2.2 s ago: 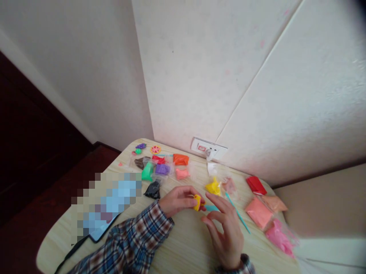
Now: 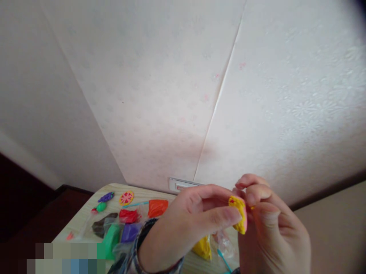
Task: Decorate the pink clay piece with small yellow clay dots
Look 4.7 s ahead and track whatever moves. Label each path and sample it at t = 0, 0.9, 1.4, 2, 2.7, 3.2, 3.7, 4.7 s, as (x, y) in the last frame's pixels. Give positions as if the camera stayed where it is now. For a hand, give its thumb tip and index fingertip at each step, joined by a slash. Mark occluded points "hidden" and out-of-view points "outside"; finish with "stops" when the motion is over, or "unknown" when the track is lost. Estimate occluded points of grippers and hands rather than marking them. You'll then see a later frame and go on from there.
pink clay piece with yellow dots: (239, 215) (238, 214) (237, 213) (227, 208) (221, 209) (221, 209) (221, 208) (214, 202)
left hand: (258, 212)/(247, 218) (262, 214)/(245, 207) (264, 217)/(243, 209) (240, 206)/(238, 206) (237, 207)/(233, 207) (235, 207)/(231, 207) (238, 205)/(231, 206) (222, 196)/(230, 202)
right hand: (256, 196)/(243, 211) (256, 198)/(245, 210) (249, 201)/(244, 211) (289, 224)/(259, 209) (260, 244)/(228, 213) (265, 234)/(245, 206) (249, 233)/(242, 206) (267, 224)/(257, 197)

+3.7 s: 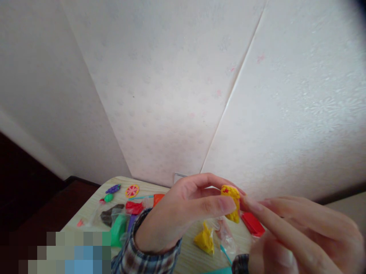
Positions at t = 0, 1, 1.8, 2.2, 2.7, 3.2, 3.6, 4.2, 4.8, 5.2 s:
pink clay piece with yellow dots: (231, 203) (226, 196) (227, 195) (228, 195) (226, 195) (228, 198) (226, 198) (227, 197) (229, 200) (224, 195)
left hand: (251, 200)/(240, 202) (236, 190)/(241, 197) (232, 185)/(244, 195) (237, 189)/(243, 199) (236, 189)/(241, 202) (241, 191)/(240, 203) (237, 193)/(239, 205) (237, 192)/(245, 208) (239, 192)/(243, 205) (237, 189)/(235, 200)
right hand: (259, 229)/(254, 202) (279, 221)/(270, 194) (242, 195)/(238, 196) (241, 192)/(236, 198) (240, 194)/(237, 196) (239, 192)/(238, 205) (248, 190)/(244, 197) (244, 194)/(236, 198) (246, 193)/(242, 205) (256, 188)/(249, 192)

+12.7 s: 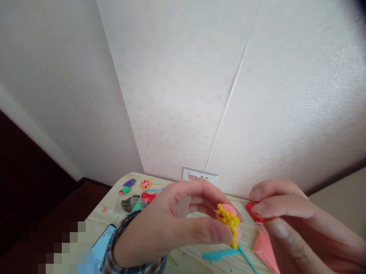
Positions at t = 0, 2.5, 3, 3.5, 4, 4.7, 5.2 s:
pink clay piece with yellow dots: (229, 222) (222, 221) (227, 222) (224, 217) (221, 213) (227, 216) (227, 216)
left hand: (253, 243)/(234, 226) (228, 229)/(231, 220) (235, 230)/(237, 222) (231, 219)/(238, 218) (226, 216)/(242, 216) (238, 218)/(246, 220) (237, 217)/(248, 218)
right hand: (252, 221)/(251, 215) (246, 209)/(232, 210) (235, 212)/(234, 223) (244, 201)/(241, 206) (247, 199)/(237, 201) (237, 202)/(237, 211) (239, 201)/(238, 212)

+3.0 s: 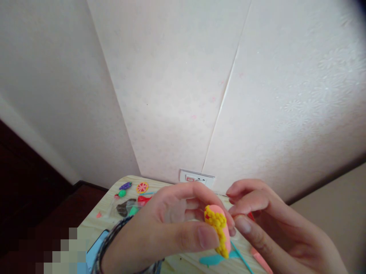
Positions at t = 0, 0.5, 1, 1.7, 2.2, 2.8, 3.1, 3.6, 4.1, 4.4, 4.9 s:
pink clay piece with yellow dots: (219, 228) (216, 223) (213, 219) (219, 222) (219, 222) (218, 214) (216, 215) (212, 215) (217, 217) (217, 216) (220, 220)
small scrap of yellow clay: hidden hidden (237, 204) hidden hidden hidden (263, 206) (256, 208) hidden hidden hidden
left hand: (226, 238)/(230, 227) (223, 225)/(231, 223) (218, 222)/(234, 221) (229, 224)/(238, 226) (228, 223)/(241, 223) (234, 215)/(238, 216) (233, 216)/(235, 217) (221, 215)/(229, 214) (232, 227)/(230, 222) (240, 237)/(230, 217) (246, 235)/(224, 220)
right hand: (229, 217)/(229, 228) (238, 205)/(236, 210) (241, 203)/(232, 205) (232, 206)/(231, 215) (233, 205)/(233, 216) (252, 200)/(252, 197) (263, 203)/(258, 200) (252, 209)/(253, 212) (251, 214)/(251, 217) (275, 226)/(274, 228) (249, 212)/(246, 213)

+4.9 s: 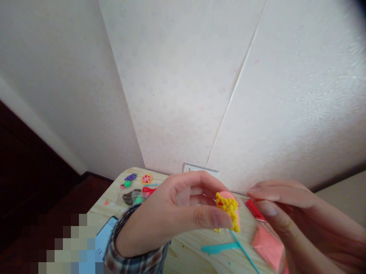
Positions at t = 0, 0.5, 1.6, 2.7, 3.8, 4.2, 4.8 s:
pink clay piece with yellow dots: (229, 210) (229, 199) (232, 197) (234, 196) (234, 199) (240, 212) (243, 215)
small scrap of yellow clay: hidden hidden hidden hidden (241, 190) (245, 196) (250, 203)
left hand: (259, 224)/(232, 210) (241, 214)/(234, 195) (242, 211)/(239, 191) (249, 210)/(240, 191) (244, 204)/(237, 198) unknown
right hand: (257, 204)/(254, 205) (262, 199)/(249, 195) (257, 205)/(248, 200) (252, 199)/(232, 183) (259, 205)/(246, 194) (250, 209)/(245, 213) (249, 206)/(249, 216)

